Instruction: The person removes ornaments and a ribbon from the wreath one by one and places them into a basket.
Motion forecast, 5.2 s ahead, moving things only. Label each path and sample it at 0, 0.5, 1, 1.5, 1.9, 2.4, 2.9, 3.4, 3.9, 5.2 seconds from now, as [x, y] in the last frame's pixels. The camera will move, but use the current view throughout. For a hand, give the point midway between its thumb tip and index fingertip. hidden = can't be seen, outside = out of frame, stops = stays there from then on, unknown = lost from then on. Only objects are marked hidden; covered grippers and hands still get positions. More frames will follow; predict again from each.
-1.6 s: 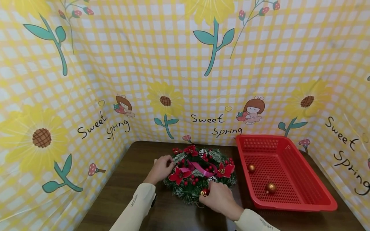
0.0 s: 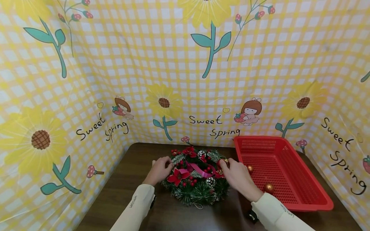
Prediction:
red ball ornament: [228, 162] [248, 156] [264, 159] hidden hidden hidden [257, 184] stops
right hand: [216, 163] [236, 159] [254, 163] [259, 166] [261, 169] [262, 170] [255, 165] [221, 171] [204, 189] [213, 179]

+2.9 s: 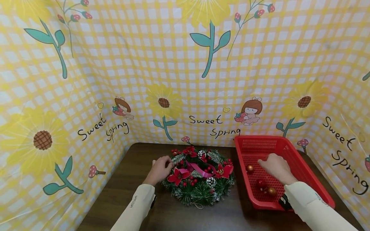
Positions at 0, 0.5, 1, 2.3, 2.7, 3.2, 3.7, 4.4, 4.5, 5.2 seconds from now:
left hand: [167, 163] [167, 156] [168, 157] [165, 163] [166, 154] [171, 158] [169, 162] [169, 163] [168, 159] [172, 158]
right hand: [255, 165] [221, 171] [204, 189] [213, 179] [203, 194] [201, 196] [210, 187] [213, 183] [212, 184] [206, 193]

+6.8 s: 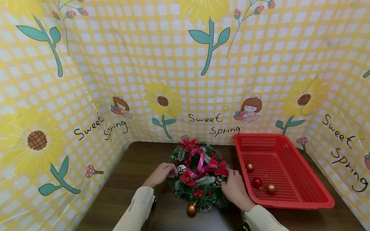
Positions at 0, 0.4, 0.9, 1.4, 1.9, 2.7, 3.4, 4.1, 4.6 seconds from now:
gold ball ornament: [191, 209] [198, 210] [199, 211] [200, 211] [201, 210] [213, 198] [215, 190] [216, 184] [217, 192]
right hand: [218, 174] [209, 194] [199, 206] [200, 205] [197, 210] [206, 198] [203, 188] [204, 183] [206, 194]

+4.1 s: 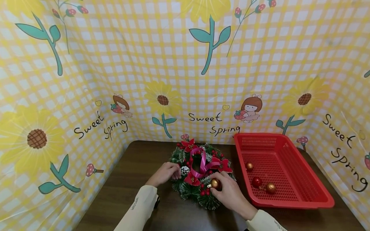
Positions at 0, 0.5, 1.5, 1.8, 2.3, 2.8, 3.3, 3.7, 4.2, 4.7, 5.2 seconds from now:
gold ball ornament: [216, 184] [217, 191] [221, 186] [223, 182] [240, 165] [260, 157] [272, 158] [277, 166] [278, 169] [270, 168] [270, 168]
right hand: [204, 183] [206, 193] [210, 188] [212, 181] [226, 160] [247, 152] [263, 153] [269, 162] [271, 165] [270, 162] [259, 152]

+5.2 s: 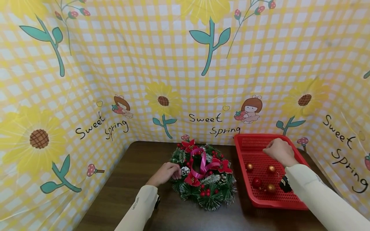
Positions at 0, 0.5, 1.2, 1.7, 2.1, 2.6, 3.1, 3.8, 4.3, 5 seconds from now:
pink satin ribbon: [204, 164] [204, 164] [204, 164] [204, 164] [204, 164] [203, 165] [203, 164] [204, 157] [205, 150] [211, 130]
right hand: [259, 152] [234, 143] [206, 142] [197, 145] [192, 149] [197, 152] [197, 149] [197, 140] [196, 134] [204, 118]

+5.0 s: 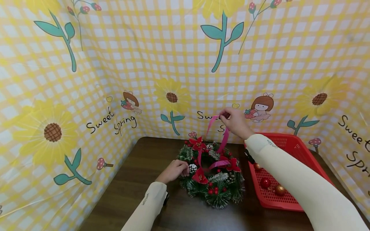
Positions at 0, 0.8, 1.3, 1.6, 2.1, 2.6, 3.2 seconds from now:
pink satin ribbon: [220, 128] [238, 106] [257, 95] [272, 86] [302, 73] [304, 89] [290, 118]
right hand: [213, 116] [235, 100] [257, 89] [272, 81] [302, 69] [304, 86] [289, 113]

